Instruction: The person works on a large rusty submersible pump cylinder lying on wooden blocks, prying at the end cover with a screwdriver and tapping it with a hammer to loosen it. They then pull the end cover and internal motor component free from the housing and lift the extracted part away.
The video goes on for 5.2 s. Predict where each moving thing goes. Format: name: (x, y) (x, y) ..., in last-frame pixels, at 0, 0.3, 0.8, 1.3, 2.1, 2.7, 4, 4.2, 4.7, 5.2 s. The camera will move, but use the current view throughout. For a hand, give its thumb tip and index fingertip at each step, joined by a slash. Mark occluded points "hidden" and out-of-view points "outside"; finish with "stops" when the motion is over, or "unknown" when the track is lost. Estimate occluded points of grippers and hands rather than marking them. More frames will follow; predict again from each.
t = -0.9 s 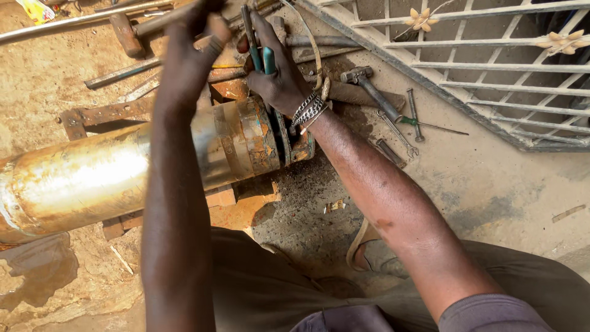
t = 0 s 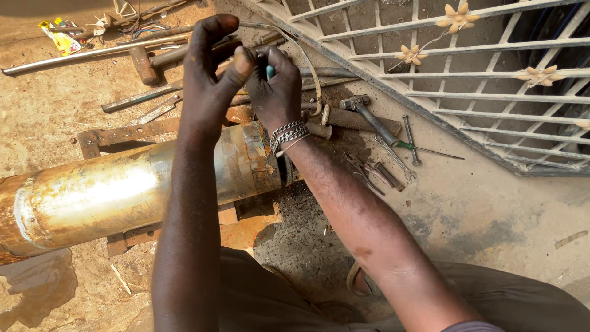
teal-handled pliers: (267, 67) (285, 53) (298, 117) (296, 95) (300, 61) (295, 106) hidden hidden (191, 42) (191, 42)
rusty round pump end cover: (289, 166) (289, 166) (289, 166) (289, 166) (289, 166) (289, 166) (289, 166) (289, 166) (292, 152) (333, 138)
left hand: (254, 65)/(230, 25) (230, 76)/(223, 66) (259, 73)/(263, 54) (269, 72)/(272, 61) (295, 123)/(274, 39) (248, 77)/(230, 54) (213, 105)/(211, 106) (207, 114)/(199, 113) (272, 176)/(236, 186) (335, 155)/(330, 142)
right hand: (244, 60)/(253, 62) (269, 43)/(273, 50) (285, 118)/(261, 78) (279, 102)/(277, 70) (271, 55)/(270, 66) (278, 61)/(285, 74) (227, 81)/(219, 65) (206, 47)/(191, 18) (298, 164)/(268, 126) (323, 143)/(302, 106)

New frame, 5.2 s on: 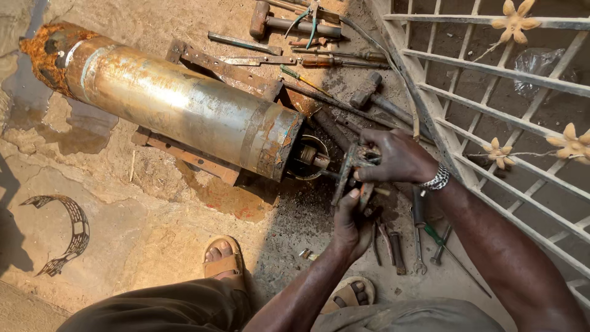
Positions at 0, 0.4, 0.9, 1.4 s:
rusty round pump end cover: (358, 175) (406, 210) (191, 170) (52, 293)
flat grey power cable: (392, 63) (392, 63) (400, 82) (99, 46)
left hand: (354, 193)/(362, 180) (410, 232)/(402, 207) (230, 196)/(241, 137) (81, 284)/(84, 271)
right hand: (353, 177)/(362, 134) (429, 220)/(427, 186) (413, 101)/(422, 101) outside

